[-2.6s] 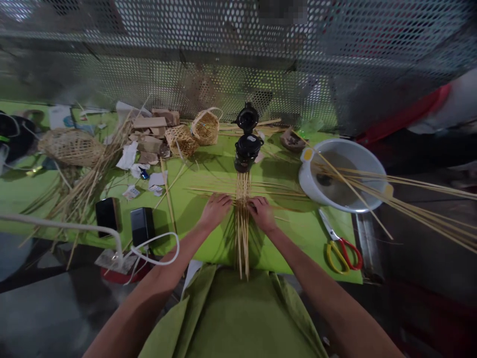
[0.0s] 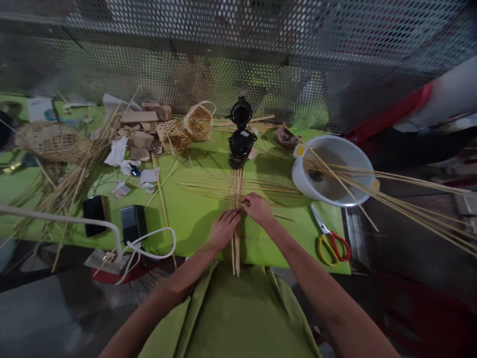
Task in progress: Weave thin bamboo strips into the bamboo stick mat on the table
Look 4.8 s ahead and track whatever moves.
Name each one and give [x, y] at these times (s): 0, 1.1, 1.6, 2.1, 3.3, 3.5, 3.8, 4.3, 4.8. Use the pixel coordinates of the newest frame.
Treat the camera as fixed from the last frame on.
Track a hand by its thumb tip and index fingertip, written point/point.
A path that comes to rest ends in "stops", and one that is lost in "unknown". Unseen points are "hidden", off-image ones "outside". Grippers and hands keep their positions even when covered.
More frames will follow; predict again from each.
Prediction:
left hand: [235, 223]/[242, 215] [230, 220]/[236, 216] [231, 221]/[238, 215] [233, 222]/[239, 217] [230, 225]/[241, 218] [221, 214]/[234, 205] [228, 203]/[236, 198] stops
right hand: [245, 204]/[243, 204] [241, 209]/[241, 213] [237, 210]/[237, 215] unknown

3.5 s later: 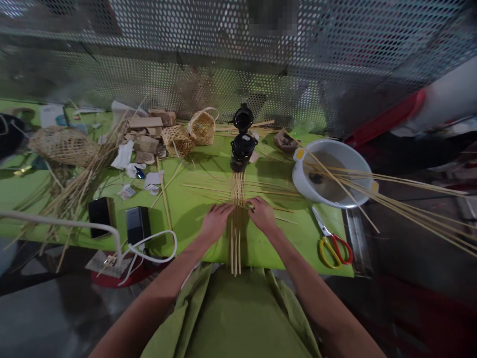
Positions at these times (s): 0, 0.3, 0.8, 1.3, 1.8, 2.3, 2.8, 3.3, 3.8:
left hand: [223, 216]/[236, 207] [230, 205]/[238, 201] [234, 204]/[237, 205] [233, 205]/[237, 203] [224, 203]/[231, 199] [225, 204]/[230, 202] [230, 204]/[234, 199] [231, 203]/[235, 201] [235, 225]/[239, 212]
right hand: [251, 208]/[245, 203] [247, 207]/[241, 203] [245, 206]/[242, 206] [245, 207]/[240, 205] [242, 203]/[240, 202] [239, 203]/[238, 205] [250, 204]/[246, 201] [250, 205]/[245, 205] [247, 213]/[244, 215]

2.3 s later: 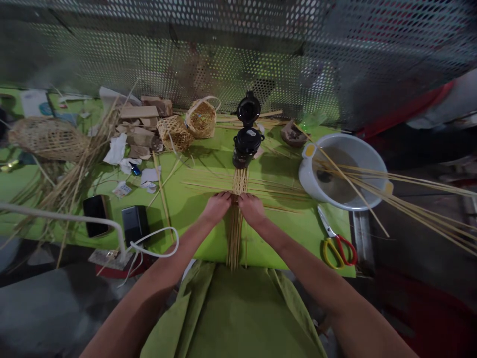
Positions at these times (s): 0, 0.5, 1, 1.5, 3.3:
left hand: [226, 202]/[232, 201] [232, 203]/[235, 198] [233, 203]/[236, 200] [236, 225]/[241, 211] unknown
right hand: [241, 202]/[239, 204] [252, 203]/[248, 200] [252, 205]/[247, 204] [250, 213]/[246, 214] unknown

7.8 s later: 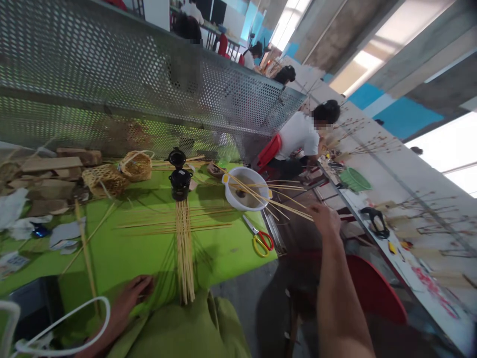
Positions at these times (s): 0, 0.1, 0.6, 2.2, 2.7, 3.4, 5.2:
long bamboo strip: [310, 210] [308, 216] [231, 234] [147, 234] [134, 225] [153, 227] [128, 231]
red and yellow scissors: [259, 236] [259, 236] [259, 236] [256, 239] [239, 246] [184, 269] hidden
left hand: [155, 276]/[152, 283] [154, 275]/[151, 280] [197, 253]/[201, 254] [152, 232]/[156, 228] [138, 215]/[139, 209] [157, 229]/[155, 226] [130, 221]/[128, 227]
right hand: [307, 209]/[307, 210] [304, 217]/[305, 217] [228, 232]/[231, 232] [256, 241]/[257, 236] unknown

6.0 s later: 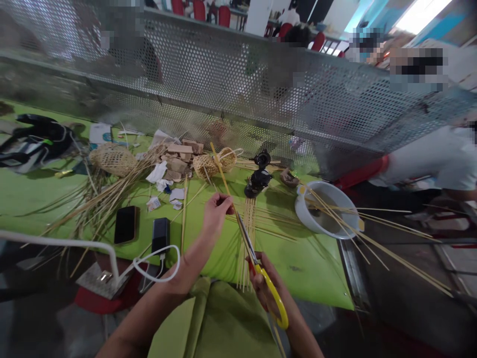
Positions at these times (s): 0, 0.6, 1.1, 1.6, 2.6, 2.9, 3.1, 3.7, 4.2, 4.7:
long bamboo strip: [232, 203] [231, 205] [231, 205] [230, 205] [228, 204] [229, 207] [228, 208] [222, 204] [227, 208] [225, 207]
right hand: [256, 273]/[247, 262] [253, 273]/[246, 258] [248, 272]/[245, 261] [249, 276]/[245, 265] [243, 270]/[243, 263] [244, 271]/[243, 262] [243, 269]/[243, 261] [245, 276]/[244, 267] [245, 271]/[243, 264] [243, 270]/[242, 264]

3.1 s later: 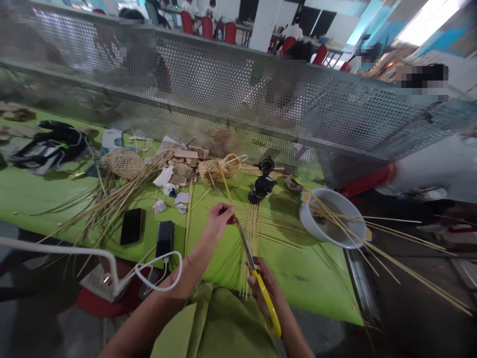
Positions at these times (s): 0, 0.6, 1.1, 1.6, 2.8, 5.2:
left hand: [240, 207]/[233, 213] [233, 197]/[227, 206] [236, 205]/[231, 213] [233, 208]/[229, 214] [229, 205]/[225, 210] [231, 215]/[227, 220]
right hand: [247, 274]/[246, 267] [249, 281]/[248, 272] [249, 276]/[247, 269] [247, 275]/[246, 269] [245, 282]/[247, 273] [245, 281]/[244, 277]

